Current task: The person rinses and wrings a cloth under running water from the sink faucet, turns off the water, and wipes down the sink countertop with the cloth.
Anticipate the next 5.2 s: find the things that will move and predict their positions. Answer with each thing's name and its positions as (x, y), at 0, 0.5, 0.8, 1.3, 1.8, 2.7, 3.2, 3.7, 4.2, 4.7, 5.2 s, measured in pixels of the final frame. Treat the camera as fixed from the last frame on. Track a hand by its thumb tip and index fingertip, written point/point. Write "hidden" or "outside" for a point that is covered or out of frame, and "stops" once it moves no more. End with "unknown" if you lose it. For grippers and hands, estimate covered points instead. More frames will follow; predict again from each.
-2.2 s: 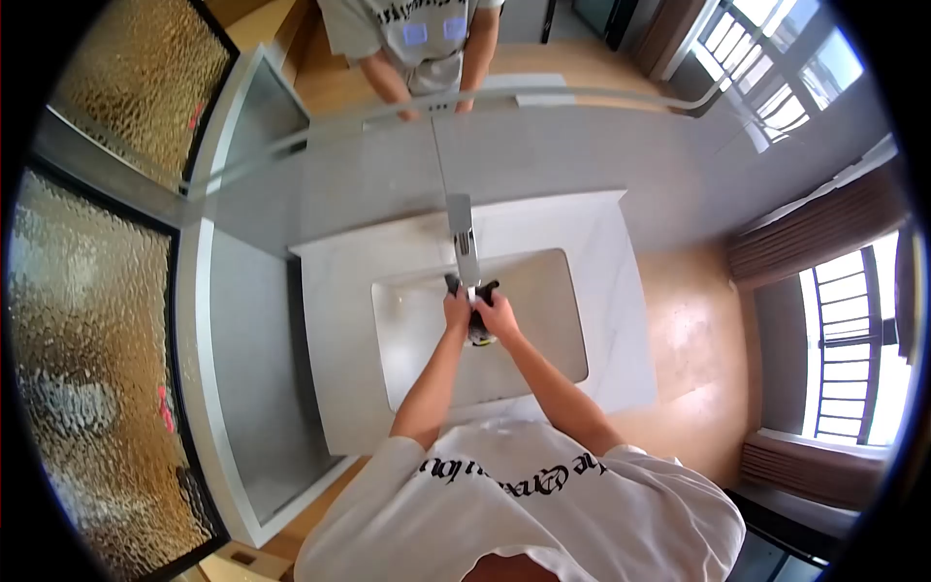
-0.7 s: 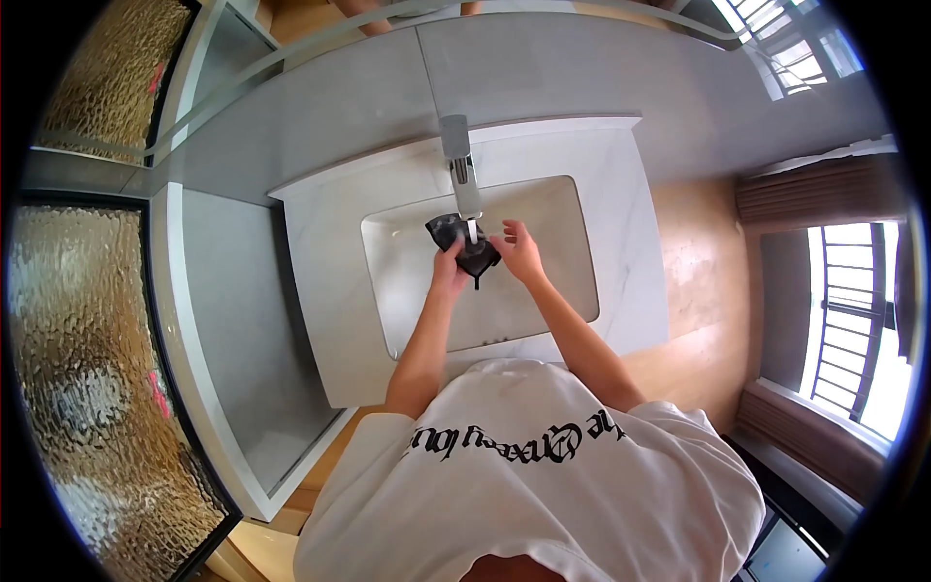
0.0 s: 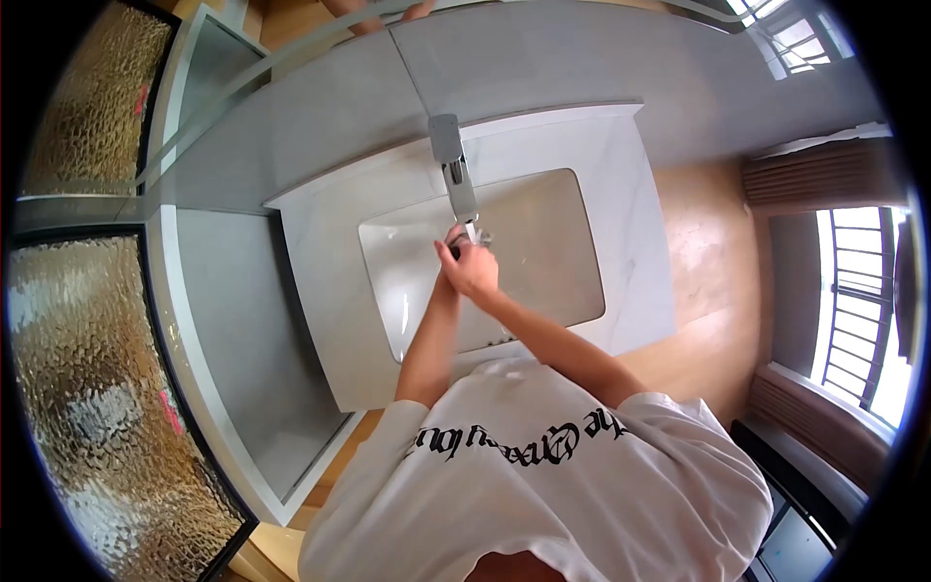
dark gray and yellow cloth: (460, 244) (470, 267) (482, 273) (470, 270) (461, 261) (455, 278) (486, 281) (499, 298) (498, 308) stops
left hand: (448, 226)/(466, 238) (466, 239)/(479, 237) (473, 249)/(486, 246) (462, 238)/(476, 242) (451, 233)/(469, 236) (462, 244)/(460, 259) (471, 255)/(472, 251) (488, 259)/(482, 238) (481, 269)/(477, 249) (481, 270)/(474, 241) (475, 259)/(469, 247)
right hand: (439, 246)/(456, 253) (467, 238)/(474, 246) (478, 235)/(480, 241) (471, 241)/(476, 249) (466, 237)/(465, 245) (458, 268)/(457, 275) (487, 255)/(479, 267) (504, 276)/(496, 286) (499, 286)/(492, 297) stops

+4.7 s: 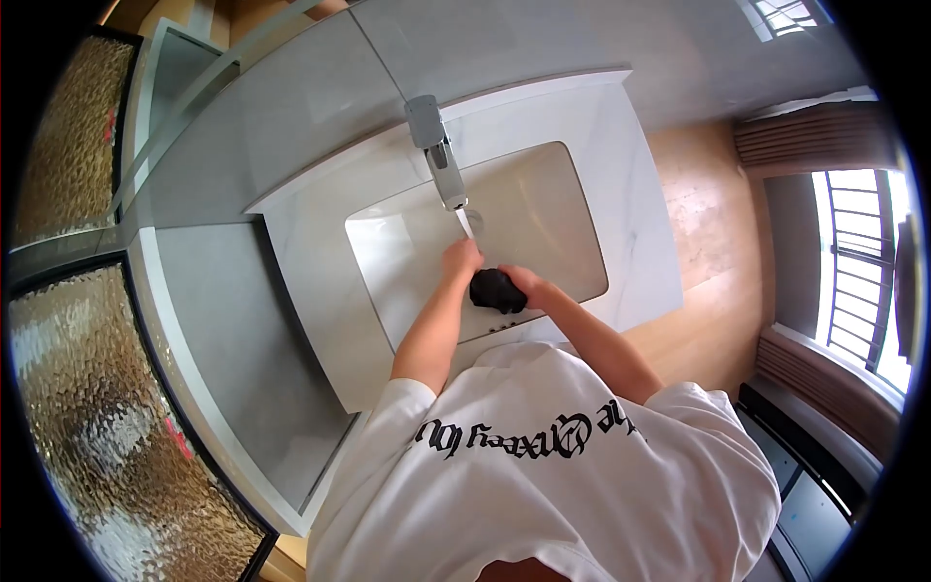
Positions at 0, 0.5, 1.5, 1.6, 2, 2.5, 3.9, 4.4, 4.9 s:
dark gray and yellow cloth: (496, 290) (493, 291) (488, 264) (481, 255) (470, 235) (479, 246) (472, 235) stops
left hand: (475, 252)/(466, 223) (468, 242)/(461, 230) (465, 230)/(458, 231) (461, 226)/(458, 225) (449, 217)/(468, 221) (460, 219)/(475, 219) (436, 211)/(446, 205) (439, 211)/(447, 214) (447, 216)/(470, 208)
right hand: (497, 267)/(488, 279) (492, 269)/(485, 281) (489, 241)/(482, 255) (482, 231)/(476, 247) (475, 208)/(480, 220) (477, 202)/(477, 215) (482, 206)/(467, 229) (478, 216)/(473, 210) (470, 234)/(459, 212)

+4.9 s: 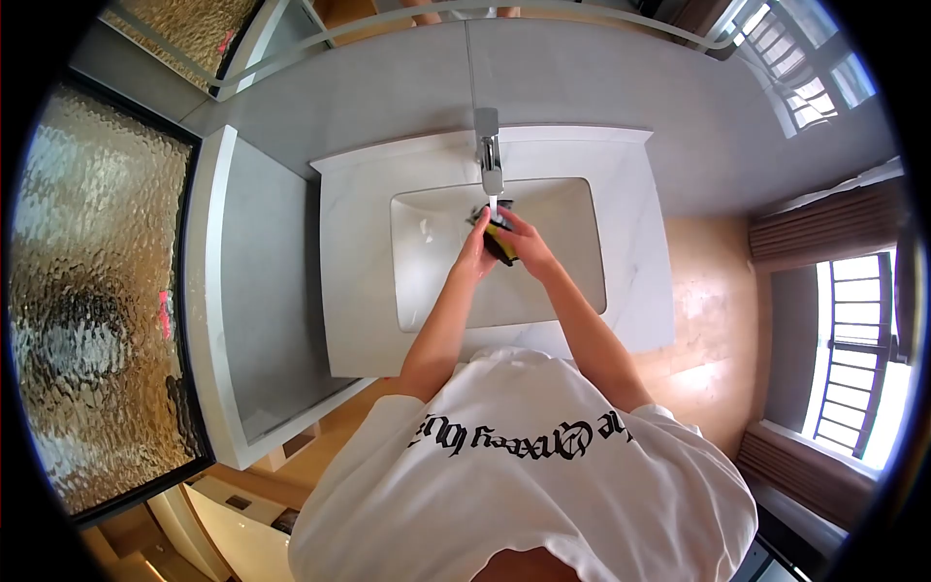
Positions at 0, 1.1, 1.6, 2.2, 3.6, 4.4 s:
dark gray and yellow cloth: (498, 237) (517, 227) (509, 242) (500, 246) (497, 217) (498, 245)
left hand: (484, 208)/(503, 213) (467, 223)/(478, 219) (467, 219)/(486, 228) (472, 223)/(498, 224) (458, 205)/(452, 209) (461, 227)/(461, 218)
right hand: (500, 227)/(494, 210) (569, 205)/(557, 201) (539, 212)/(533, 208) (525, 229)/(514, 236) (522, 208)/(527, 204) (538, 227)/(538, 216)

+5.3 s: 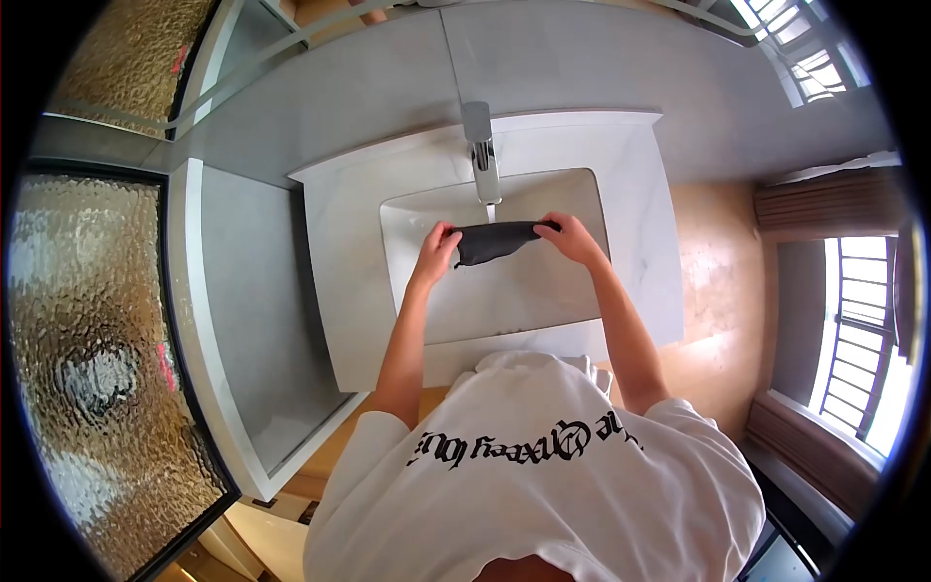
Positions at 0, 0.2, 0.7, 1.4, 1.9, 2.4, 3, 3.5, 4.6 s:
left hand: (459, 234)/(457, 233) (466, 216)/(468, 218) (474, 223)/(481, 221) (519, 231)/(515, 223) (495, 210)/(500, 212) (507, 217)/(501, 228) (512, 216)/(508, 215) (453, 154)/(452, 155) (462, 227)/(466, 225)
right hand: (536, 230)/(538, 229) (527, 209)/(532, 217) (511, 235)/(518, 217) (513, 208)/(486, 208) (513, 231)/(490, 230) (500, 231)/(477, 226) (502, 215)/(481, 209) (507, 207)/(484, 205) (515, 242)/(511, 250)

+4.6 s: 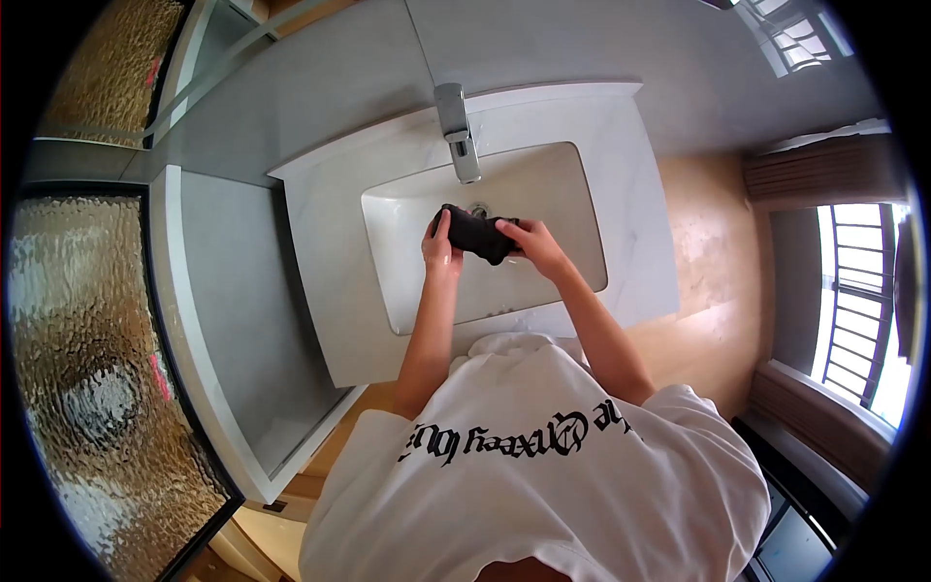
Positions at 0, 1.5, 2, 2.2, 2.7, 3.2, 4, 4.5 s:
dark gray and yellow cloth: (479, 234) (494, 263) (479, 268) (478, 267) (498, 240) (484, 254) (470, 258) (474, 243)
left hand: (444, 210)/(449, 207) (469, 202)/(477, 217) (478, 212)/(478, 231) (465, 213)/(465, 230) (487, 235)/(481, 228) (444, 224)/(472, 224) (480, 220)/(476, 239) (474, 212)/(478, 227)
right hand: (499, 221)/(496, 229) (491, 254)/(487, 264) (460, 277)/(470, 273) (464, 274)/(478, 276) (498, 221)/(496, 233) (472, 257)/(472, 263) (459, 269)/(473, 273) (460, 261)/(469, 260)

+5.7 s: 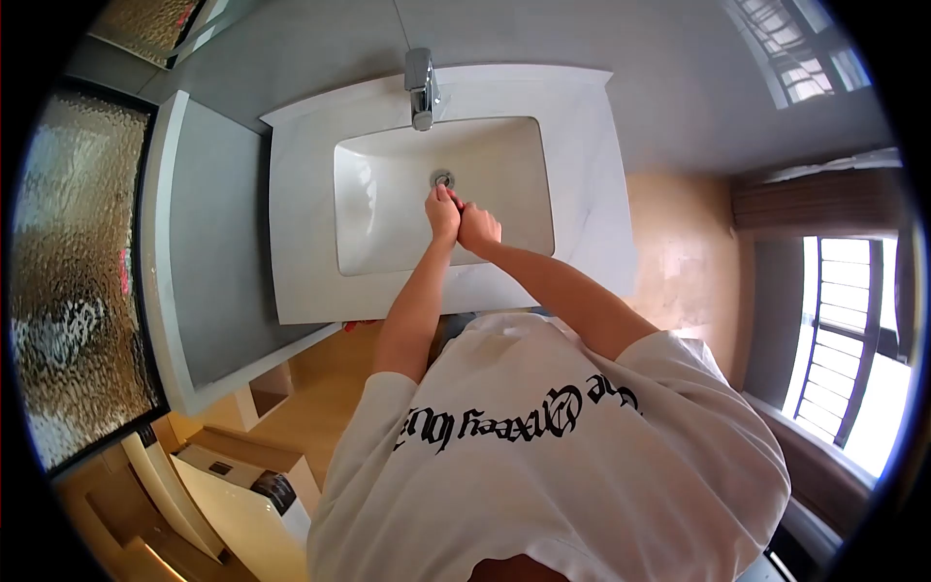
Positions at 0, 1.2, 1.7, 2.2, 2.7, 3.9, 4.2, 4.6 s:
dark gray and yellow cloth: (460, 210) (580, 203) (631, 198) (618, 198) (620, 184) (602, 252) (599, 238) (502, 289)
left hand: (440, 182)/(452, 195) (554, 204)/(549, 201) (632, 202)/(604, 175) (621, 200)/(610, 188) (563, 185)/(545, 176) (610, 256)/(597, 230) (611, 228)/(594, 203) (508, 283)/(475, 270)
right hand: (458, 221)/(465, 215) (596, 201)/(578, 181) (641, 159)/(616, 180) (634, 178)/(623, 178) (636, 132)/(637, 117) (618, 260)/(606, 249) (626, 194)/(623, 179) (598, 189)/(608, 166)

